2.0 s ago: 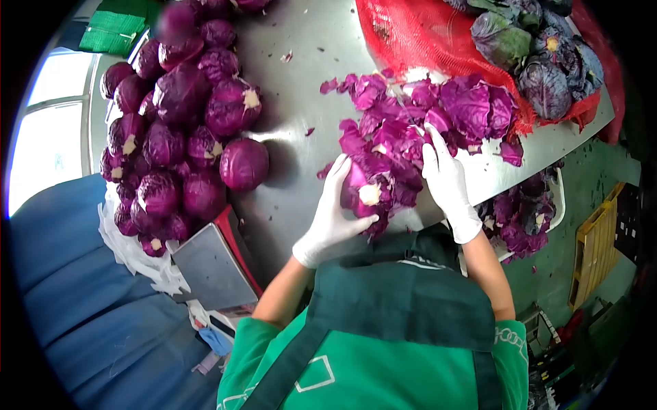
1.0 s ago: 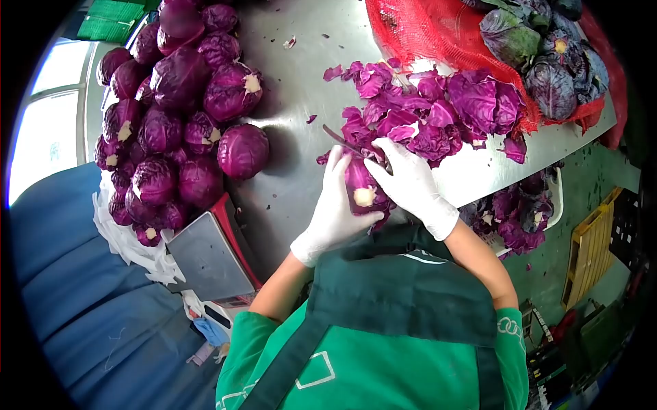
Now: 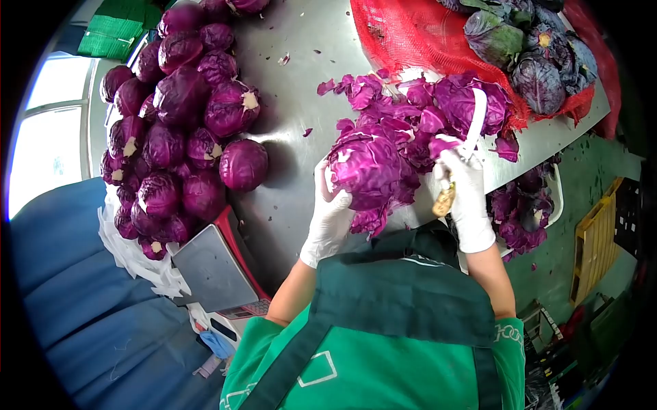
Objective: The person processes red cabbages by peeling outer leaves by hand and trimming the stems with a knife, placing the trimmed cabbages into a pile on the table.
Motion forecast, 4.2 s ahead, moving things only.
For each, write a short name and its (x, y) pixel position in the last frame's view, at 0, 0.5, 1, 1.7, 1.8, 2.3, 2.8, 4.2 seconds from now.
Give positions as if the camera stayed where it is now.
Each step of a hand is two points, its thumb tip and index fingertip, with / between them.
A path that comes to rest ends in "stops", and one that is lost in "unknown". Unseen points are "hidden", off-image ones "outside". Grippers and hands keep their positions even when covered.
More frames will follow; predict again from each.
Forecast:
bright purple cabbage: (365, 169) (373, 171) (372, 171) (371, 173) (371, 174) (376, 177) (362, 182) (335, 184)
curved knife: (468, 143) (466, 135) (430, 148) (387, 163) (379, 173) (372, 158) (415, 161) (437, 140)
left hand: (351, 194)/(334, 153) (345, 171)/(353, 153) (386, 208)/(359, 139) (385, 190)/(344, 139) (388, 189)/(347, 139) (383, 190)/(356, 137) (373, 208)/(338, 157) (289, 182)/(332, 156)
right hand: (439, 150)/(444, 153) (431, 141)/(436, 140) (396, 170)/(396, 155) (395, 183)/(397, 150) (390, 191)/(394, 153) (395, 170)/(386, 139) (384, 168)/(417, 113) (422, 145)/(420, 157)

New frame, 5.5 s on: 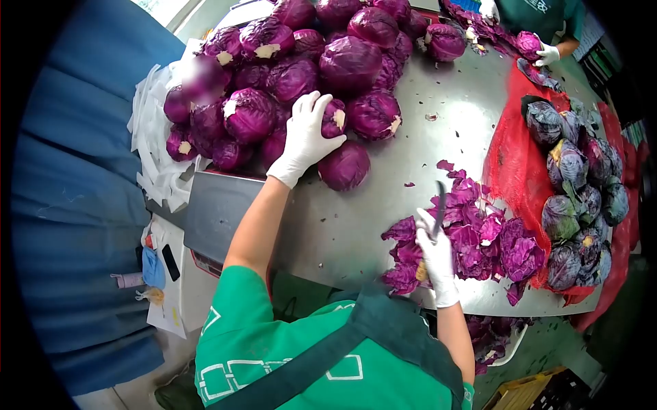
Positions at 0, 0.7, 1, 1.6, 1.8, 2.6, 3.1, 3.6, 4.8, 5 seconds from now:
curved knife: (436, 223) hidden hidden hidden hidden hidden hidden (561, 205) (518, 226) (507, 230)
cabbage with dark green outer leaves: (560, 217) (560, 217) (560, 217) (560, 217) (560, 217) (565, 218) (531, 203) (530, 183) (459, 239) (465, 236)
heap of purple cabbage leaves: (467, 241) (498, 267) (517, 293) (477, 323) (461, 332) (479, 332) (492, 338) stops
blue-grey cabbage leaf: hidden hidden hidden hidden hidden hidden hidden hidden (515, 230) (520, 203)
left hand: (341, 137)/(331, 96) (437, 268)/(448, 225) (426, 296)/(451, 251) (465, 280)/(475, 259) (435, 213)/(441, 190) (572, 252)/(577, 249) (547, 217)/(553, 195) (542, 205)/(535, 165) (472, 269)/(483, 224) (475, 273)/(486, 249)
right hand: (417, 232)/(418, 214) (478, 254)/(487, 237) (491, 295)/(504, 282) (511, 314)/(513, 308) (487, 271)/(492, 262) (506, 337)/(513, 335) (532, 292)/(541, 285) (554, 195)/(555, 197) (508, 235)/(513, 239) (476, 251)/(507, 233)

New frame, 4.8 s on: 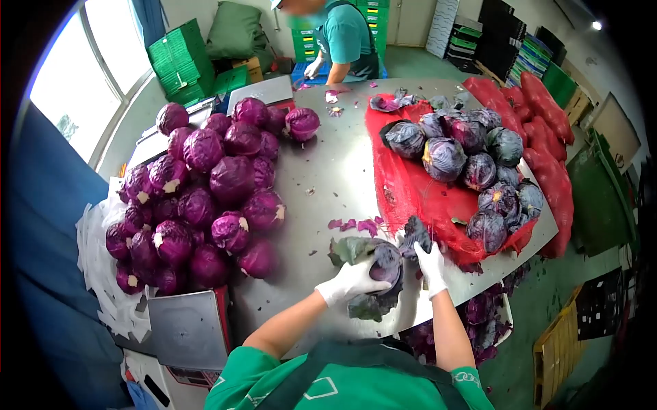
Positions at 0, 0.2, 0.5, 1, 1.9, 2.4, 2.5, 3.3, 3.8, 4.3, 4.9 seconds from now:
curved knife: (411, 232) (401, 241) hidden hidden hidden (385, 251) (388, 249) hidden hidden (420, 288) (400, 296)
cabbage with dark green outer leaves: (376, 271) (380, 266) (392, 274) (382, 278) (346, 265) (351, 270) (355, 271) (380, 282) (382, 290) stops
bunch of green outer leaves: hidden hidden (403, 242) (421, 237) (428, 241) stops
blue-grey cabbage leaf: (416, 236) (397, 214) stops
left hand: (388, 285)/(379, 249) (396, 287)/(396, 265) (401, 296)/(415, 270) (387, 294)/(394, 255) (340, 263)/(329, 242) (355, 280)/(348, 245) (359, 283)/(352, 246) (385, 305)/(397, 269) (387, 305)/(378, 266) (391, 299)/(378, 263) (391, 297)/(382, 261)
right hand: (415, 243)/(424, 243) (385, 271)/(403, 243) (428, 255)/(429, 250) (429, 246)/(443, 245) (353, 285)/(374, 248) (386, 261)/(383, 255) (393, 260)/(387, 251) (416, 278)/(423, 269) (399, 279)/(411, 265) (416, 297)/(416, 293) (402, 307)/(407, 303)

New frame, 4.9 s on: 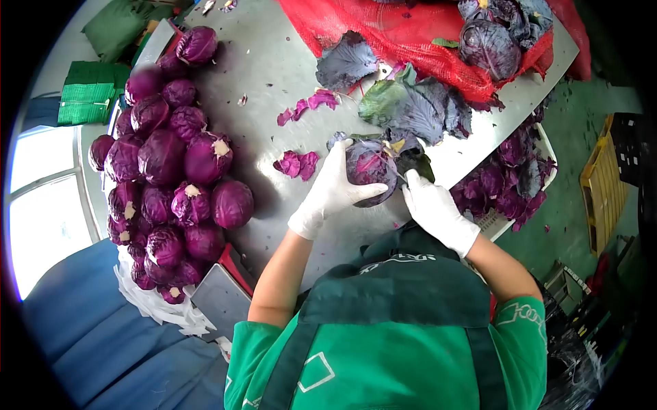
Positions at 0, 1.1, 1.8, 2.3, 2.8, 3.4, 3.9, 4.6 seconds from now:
curved knife: (398, 174) hidden (530, 154) (388, 157) (381, 174) (421, 130) (409, 143) (388, 164)
cabbage with dark green outer leaves: (370, 172) (356, 191) (369, 170) (369, 180) (377, 178) (384, 184) (370, 180) (363, 188)
bunch of green outer leaves: (416, 107) (416, 107) (507, 188) (521, 187) stops
left hand: (381, 187)/(351, 141) (368, 219)/(336, 174) (383, 194)/(345, 143) (382, 204)/(338, 158) (392, 197)/(356, 155) (398, 203)/(364, 160) (391, 202)/(352, 157) (382, 211)/(342, 168)
right hand: (406, 189)/(411, 181) (396, 168)/(396, 148) (512, 175)/(513, 171) (398, 179)/(393, 162) (395, 191)/(400, 162) (429, 144)/(426, 145) (381, 185)/(395, 160) (386, 175)/(394, 168)

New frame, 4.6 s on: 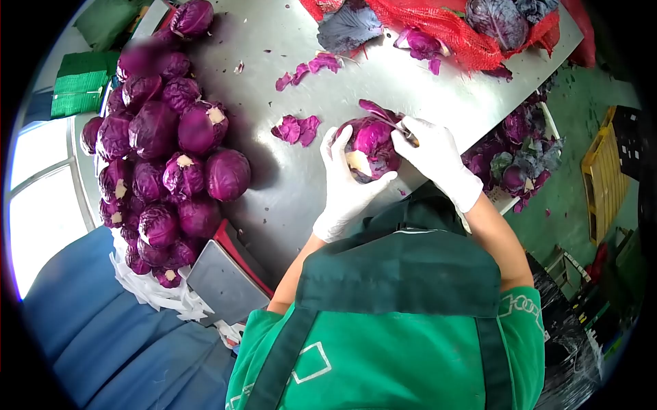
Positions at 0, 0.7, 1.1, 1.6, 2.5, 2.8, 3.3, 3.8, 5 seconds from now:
curved knife: (396, 125) (363, 94) (371, 89) (380, 82) (350, 109) (400, 69) (342, 127) hidden hidden
cabbage with dark green outer leaves: (370, 150) (349, 143) (349, 141) (352, 142) (346, 152) (345, 141) (345, 140) (341, 146) (334, 157)
left hand: (391, 175)/(347, 127) (356, 175)/(316, 132) (370, 163)/(326, 116) (369, 166)/(325, 117) (352, 183)/(336, 124) (365, 172)/(323, 121) (366, 163)/(324, 113) (365, 169)/(313, 128) (350, 185)/(317, 131)
right hand: (394, 136)/(402, 130) (365, 105)/(364, 103) (376, 147)/(369, 119) (389, 92)/(389, 86) (358, 135)/(358, 128) (401, 87)/(402, 91) (365, 141)/(357, 108) (397, 78)/(390, 68) (339, 150)/(325, 115)

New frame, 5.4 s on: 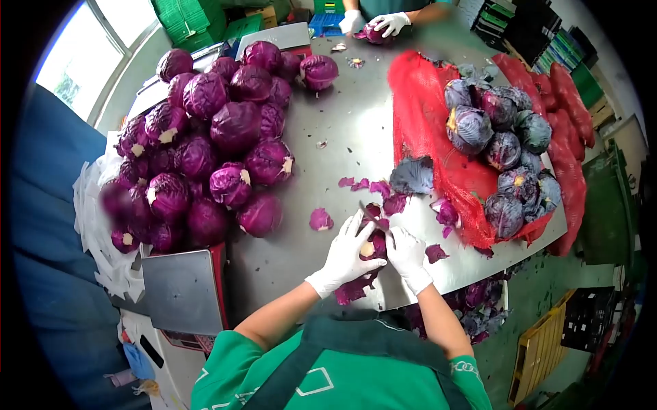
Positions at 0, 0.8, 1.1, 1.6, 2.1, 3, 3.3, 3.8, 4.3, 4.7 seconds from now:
curved knife: (376, 222) (377, 242) (376, 243) (375, 245) hidden hidden (388, 239) (400, 233) (388, 234) (420, 218)
cabbage with dark green outer leaves: (372, 246) (360, 257) (357, 257) (362, 255) (345, 251) (381, 248) (380, 251) (382, 246) (382, 252) (385, 259)
left hand: (380, 262)/(373, 218) (363, 278)/(357, 233) (360, 277)/(349, 233) (366, 280)/(360, 235) (357, 267)/(332, 229) (384, 271)/(377, 225) (383, 269)/(380, 225) (383, 268)/(376, 220) (377, 272)/(378, 222) (377, 279)/(390, 233)
right hand: (387, 232)/(391, 232) (371, 255)/(376, 248) (375, 252)/(377, 246) (382, 267)/(380, 254) (406, 239)/(413, 233) (390, 253)/(401, 231) (395, 252)/(402, 249) (393, 244)/(403, 233) (389, 250)/(395, 232) (421, 230)/(424, 229)

